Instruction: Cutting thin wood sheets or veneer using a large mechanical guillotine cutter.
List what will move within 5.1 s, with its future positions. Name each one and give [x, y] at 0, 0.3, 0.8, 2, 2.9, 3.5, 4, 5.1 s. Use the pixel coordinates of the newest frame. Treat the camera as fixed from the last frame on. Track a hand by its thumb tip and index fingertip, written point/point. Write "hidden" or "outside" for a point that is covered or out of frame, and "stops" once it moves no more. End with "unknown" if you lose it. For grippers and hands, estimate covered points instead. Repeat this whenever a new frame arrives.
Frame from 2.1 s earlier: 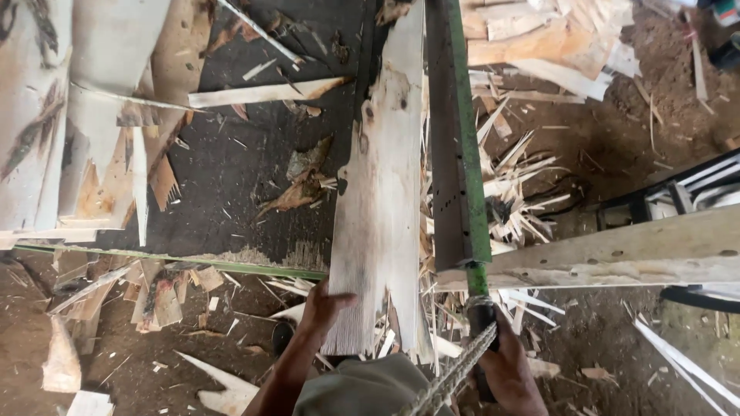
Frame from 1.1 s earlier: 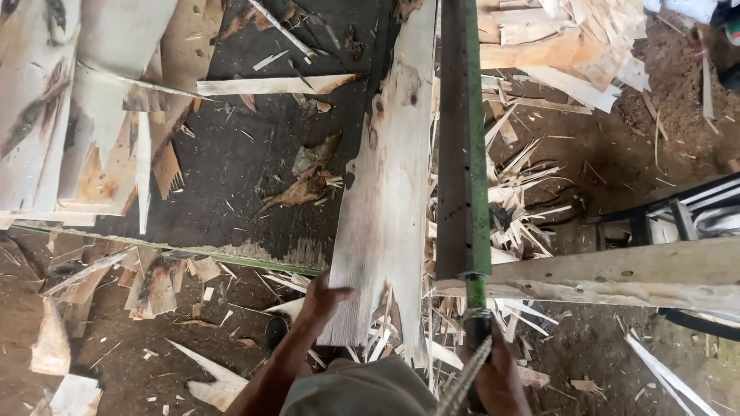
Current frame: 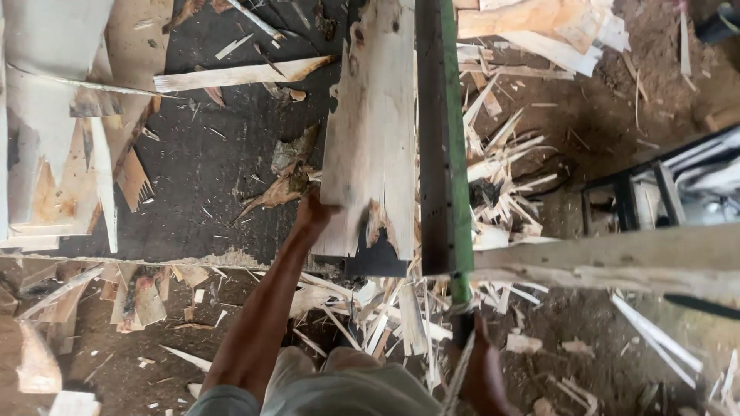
green guillotine blade arm with black handle: [451, 156] [438, 162] [452, 152] [456, 153] [467, 147] [434, 159] [462, 148] [470, 178]
pale veneer sheet with dark knot: [372, 121] [377, 128] [381, 117] [385, 124] [382, 174] [377, 176] [385, 103] [355, 153]
left hand: [344, 205]/[334, 192] [343, 209]/[332, 193] [350, 208]/[332, 183] [349, 214]/[325, 184] [346, 283]/[321, 263] [343, 278]/[326, 261] [357, 196]/[344, 184] [331, 254]/[323, 231]
right hand: [452, 336]/[461, 313] [417, 339]/[437, 312] [440, 339]/[458, 314] [444, 340]/[453, 322] [454, 341]/[467, 317] [416, 339]/[433, 322] [449, 338]/[461, 318] [472, 331]/[452, 317]

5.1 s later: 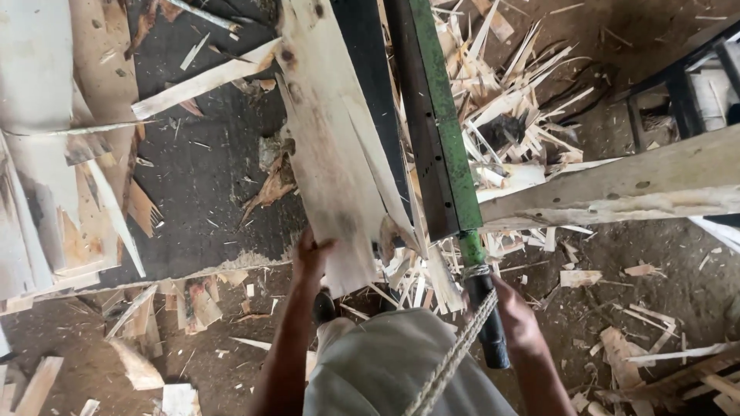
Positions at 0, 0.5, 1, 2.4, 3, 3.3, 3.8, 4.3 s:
green guillotine blade arm with black handle: [441, 127] [442, 124] [442, 124] [434, 91] [451, 114] [442, 116] [432, 113] [415, 99]
pale veneer sheet with dark knot: [330, 133] [338, 131] [331, 123] [353, 139] [380, 148] [385, 132] [382, 114] [370, 103]
left hand: [334, 239]/[322, 219] [392, 200]/[366, 173] [394, 192]/[369, 166] [331, 237]/[320, 214] [373, 258]/[358, 224] [379, 236]/[364, 205] [383, 210]/[370, 181] [378, 206]/[367, 181]
right hand: [486, 286]/[466, 274] [419, 236]/[415, 236] [430, 301]/[425, 298] [477, 290]/[453, 263] [466, 319]/[473, 280] [459, 310]/[472, 278] [457, 308]/[463, 277] [471, 301]/[476, 268]

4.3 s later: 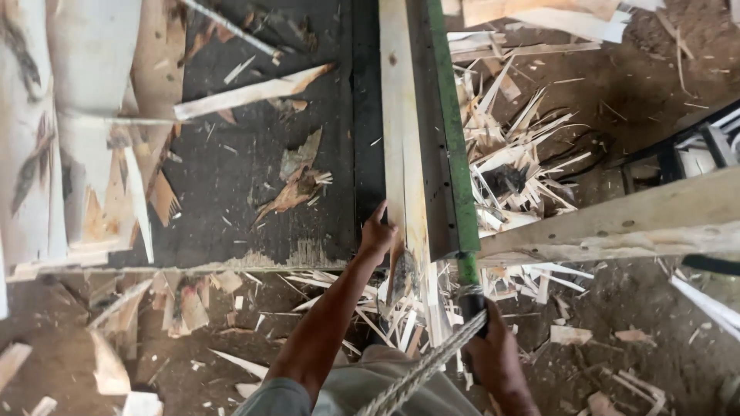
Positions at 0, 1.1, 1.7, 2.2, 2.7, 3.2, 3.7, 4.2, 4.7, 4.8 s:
green guillotine blade arm with black handle: [451, 139] [462, 147] [464, 153] [455, 150] [461, 152] [446, 168] [465, 156] [456, 160] [448, 155] [454, 147]
pale veneer sheet with dark knot: [404, 144] [377, 108] [322, 125] [225, 169] [251, 190] [246, 202] [323, 121] [327, 221] [295, 174] [296, 171]
left hand: [390, 236]/[385, 211] [388, 220]/[379, 211] [346, 160]/[340, 155] [289, 170]/[274, 169] [327, 190]/[322, 192] [332, 197]/[331, 199] [334, 234]/[328, 223] [255, 245]/[251, 235] [246, 168]/[235, 153] [251, 168]/[238, 153]
right hand: [463, 339]/[473, 310] [443, 332]/[455, 313] [471, 346]/[465, 303] [467, 348]/[463, 314] [482, 329]/[472, 312] [434, 331]/[446, 314] [447, 343]/[452, 320] [454, 334]/[464, 312] [456, 337]/[471, 318] [457, 334]/[470, 317]

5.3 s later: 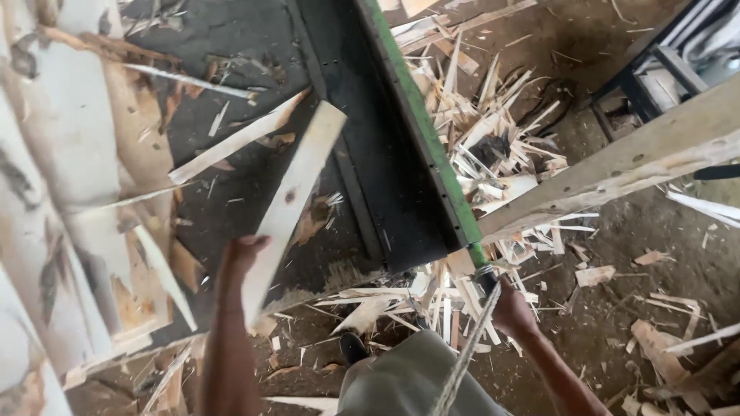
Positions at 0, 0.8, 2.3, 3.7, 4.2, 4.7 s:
green guillotine blade arm with black handle: [428, 139] [448, 104] stops
pale veneer sheet with dark knot: [286, 208] [296, 276] hidden hidden hidden hidden
yellow-stained veneer offcut: [434, 206] [434, 206] [434, 206] [429, 165] [436, 150] [487, 147]
left hand: [270, 240]/[264, 238] [339, 325]/[336, 319] outside unknown
right hand: [486, 298]/[488, 282] [418, 377]/[410, 360] [399, 365]/[403, 357] [433, 252]/[452, 235] [435, 236]/[443, 237] [475, 229]/[474, 226]

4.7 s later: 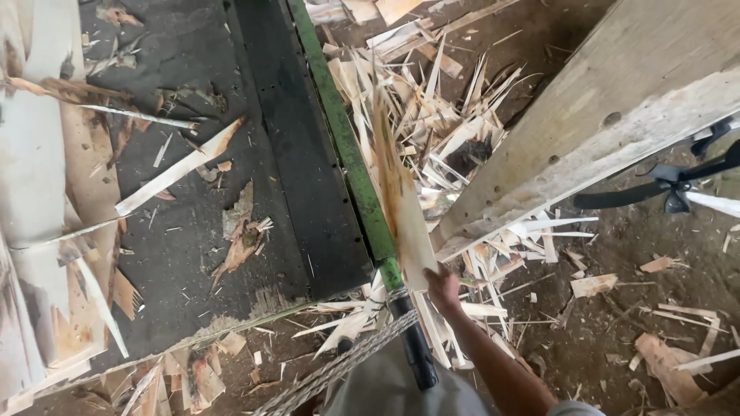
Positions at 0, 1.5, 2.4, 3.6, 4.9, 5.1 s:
green guillotine blade arm with black handle: [345, 144] [363, 142] [368, 151] [364, 147] [378, 159] [381, 156]
yellow-stained veneer offcut: [400, 196] [300, 186] [305, 178] [278, 179] [137, 227] [159, 237]
right hand: [425, 270]/[428, 266] [441, 317]/[436, 295] [434, 329]/[442, 283] [429, 321]/[438, 295] [446, 326]/[445, 293] [440, 320]/[442, 293]

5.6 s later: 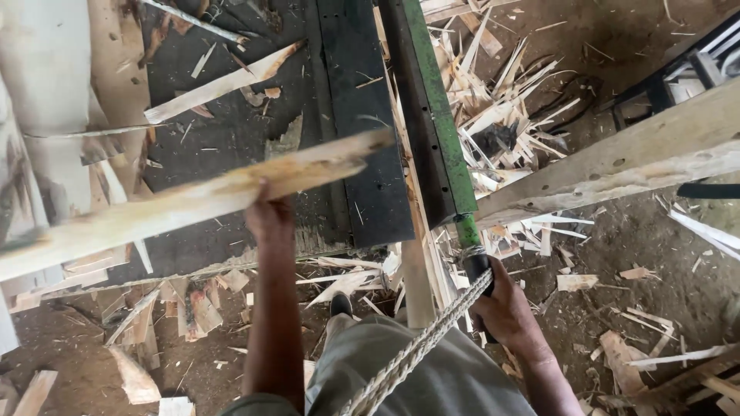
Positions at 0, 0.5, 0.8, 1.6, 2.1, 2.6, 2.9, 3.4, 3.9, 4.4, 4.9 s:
green guillotine blade arm with black handle: [442, 116] [423, 125] [438, 106] [423, 105] [422, 107] [428, 78] [403, 114] [421, 118] [416, 120] stops
yellow-stained veneer offcut: [191, 202] [215, 202] [236, 196] [326, 162] [328, 176] [315, 165] [296, 180] [327, 211] [349, 236] [356, 262] [140, 312]
left hand: [263, 178]/[257, 172] [342, 173]/[340, 175] [344, 174]/[342, 178] [298, 230]/[297, 220] [261, 191]/[264, 189] [274, 162]/[273, 158] [274, 174]/[272, 170] [316, 239]/[318, 233] [355, 282]/[354, 269] [366, 312]/[358, 292] [188, 372]/[191, 350]
right hand: [471, 291]/[472, 266] [462, 286]/[465, 264] [499, 302]/[489, 250] [462, 288]/[466, 265] [453, 280]/[461, 257] [516, 297]/[491, 237] [446, 281]/[451, 261] [451, 281]/[457, 264] [419, 325]/[413, 306] [390, 344]/[389, 335] [271, 345]/[264, 322]

